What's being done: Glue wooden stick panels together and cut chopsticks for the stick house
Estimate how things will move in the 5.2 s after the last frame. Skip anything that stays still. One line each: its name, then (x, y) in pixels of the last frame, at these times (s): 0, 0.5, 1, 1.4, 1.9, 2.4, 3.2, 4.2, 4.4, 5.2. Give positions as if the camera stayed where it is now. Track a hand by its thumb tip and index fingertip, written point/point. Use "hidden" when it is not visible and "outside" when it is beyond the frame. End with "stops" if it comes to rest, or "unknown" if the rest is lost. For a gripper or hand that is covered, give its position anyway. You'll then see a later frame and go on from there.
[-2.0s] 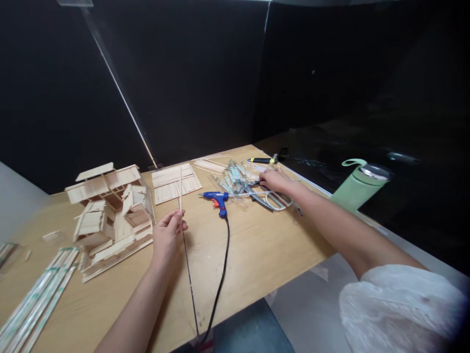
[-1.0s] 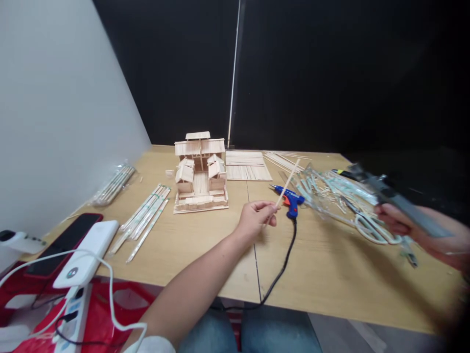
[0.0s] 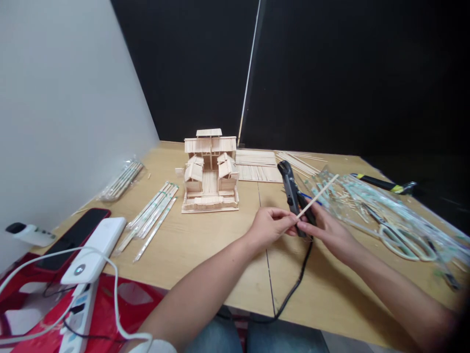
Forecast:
gray and black cutting pliers: (295, 198) (292, 200) (305, 221) (300, 222) (298, 223) (296, 222) (293, 221) (294, 229) (298, 231) (272, 196)
wooden chopstick: (314, 199) (297, 190) (285, 177) (290, 194) (288, 197) (287, 197) (286, 197) (283, 209) (271, 220) (267, 207)
short cut chopstick piece: hidden hidden hidden hidden hidden hidden hidden hidden (294, 209) (282, 206)
left hand: (305, 218)/(299, 223) (294, 204)/(291, 210) (278, 198)/(276, 202) (279, 208)/(276, 212) (280, 209)/(272, 213) (278, 209)/(269, 215) (279, 208)/(267, 215) (279, 215)/(274, 224) (278, 217)/(275, 225) (272, 202)/(270, 201)
right hand: (295, 222)/(295, 200) (306, 219)/(292, 212) (309, 242)/(300, 233) (306, 246)/(300, 239) (308, 245)/(304, 238) unknown

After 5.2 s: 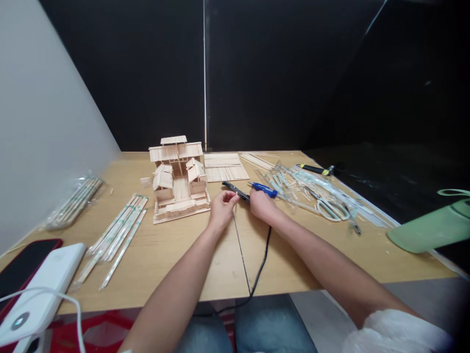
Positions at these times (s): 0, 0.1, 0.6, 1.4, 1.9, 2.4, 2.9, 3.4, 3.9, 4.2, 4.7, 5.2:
gray and black cutting pliers: (239, 192) (236, 192) (244, 181) (240, 184) (249, 178) (267, 172) (269, 176) (268, 178) (266, 176) (250, 182) (249, 189) (244, 188)
wooden chopstick: (234, 202) (234, 203) (236, 202) (234, 205) (236, 205) (245, 195) (246, 194) (246, 195) (231, 185) (221, 182) (223, 187) (221, 188)
short cut chopstick piece: (247, 199) (246, 199) (240, 199) hidden hidden (253, 185) (255, 185) (256, 186) (239, 173) (228, 173) (230, 181) (228, 184)
left hand: (238, 197)/(237, 197) (237, 197)/(236, 197) (238, 200)/(237, 199) (238, 201)/(238, 200) (239, 209)/(239, 210) (245, 204)/(243, 205) (246, 199)/(243, 203) (249, 201)/(244, 203) (231, 192)/(229, 197) (218, 188)/(218, 193) (221, 190)/(220, 195) (219, 192)/(218, 196)
right hand: (253, 206)/(251, 200) (249, 206)/(248, 202) (240, 201)/(242, 198) (237, 205)/(242, 201) (240, 201)/(246, 196) (246, 191)/(252, 192) (248, 189)/(253, 190) (248, 191)/(252, 191) (253, 185)/(255, 190) (249, 191)/(252, 197) (250, 194)/(251, 203) (243, 201)/(256, 209)

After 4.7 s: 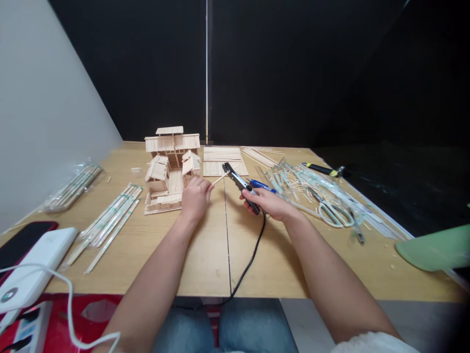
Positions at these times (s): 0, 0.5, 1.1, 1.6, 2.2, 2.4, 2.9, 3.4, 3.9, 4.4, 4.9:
gray and black cutting pliers: (241, 185) (237, 184) (257, 210) (234, 195) (228, 205) stops
wooden chopstick: (216, 182) (214, 183) (236, 209) (216, 184) (218, 183) (215, 183) (163, 177) (146, 183) stops
short cut chopstick piece: (223, 176) (221, 179) (241, 206) (220, 173) (223, 171) (212, 173) (171, 177) hidden hidden hidden hidden
left hand: (213, 185)/(212, 190) (211, 187)/(210, 191) (230, 212)/(228, 215) (217, 183)/(220, 187) (218, 184)/(222, 187) (216, 183)/(218, 184) (164, 180)/(168, 179) (146, 186)/(149, 184) (149, 187)/(151, 186) stops
right hand: (241, 191)/(243, 201) (235, 198)/(248, 207) (255, 223)/(272, 230) (235, 203)/(245, 190) (221, 181)/(224, 178) (206, 168)/(213, 169) (171, 173)/(174, 174) (180, 176)/(177, 180) (179, 178)/(178, 181) stops

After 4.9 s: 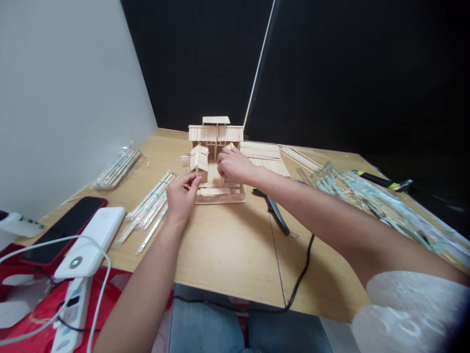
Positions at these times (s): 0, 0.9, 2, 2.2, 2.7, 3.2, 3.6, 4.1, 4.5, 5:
short cut chopstick piece: hidden hidden (222, 177) (222, 178) (223, 179) (224, 178) (223, 177) (210, 169) (229, 154) (225, 175)
right hand: (223, 170)/(223, 175) (226, 172)/(223, 175) (226, 170)/(224, 173) (226, 171)/(224, 173) (227, 170)/(225, 174) (227, 170)/(224, 174) (227, 171)/(222, 172) (211, 172)/(205, 168) (236, 158)/(233, 160) (232, 166)/(225, 167)

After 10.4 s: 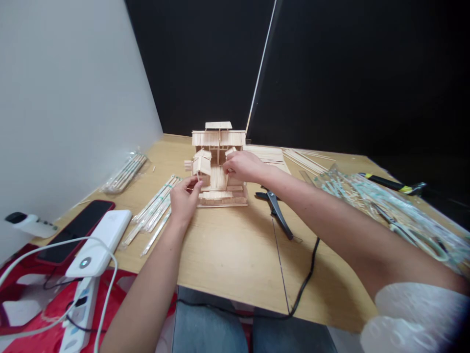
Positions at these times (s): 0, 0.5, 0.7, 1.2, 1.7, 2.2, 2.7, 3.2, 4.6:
wooden chopstick: (198, 176) (198, 177) (198, 177) (199, 178) (199, 177) (199, 177) (199, 177) (211, 177) (210, 182)
left hand: (201, 182)/(201, 179) (201, 181)/(200, 179) (201, 182)/(201, 179) (202, 182)/(203, 180) (202, 182)/(202, 180) (201, 182)/(203, 180) (202, 182)/(203, 180) (214, 178)/(214, 178) (213, 182)/(214, 184)

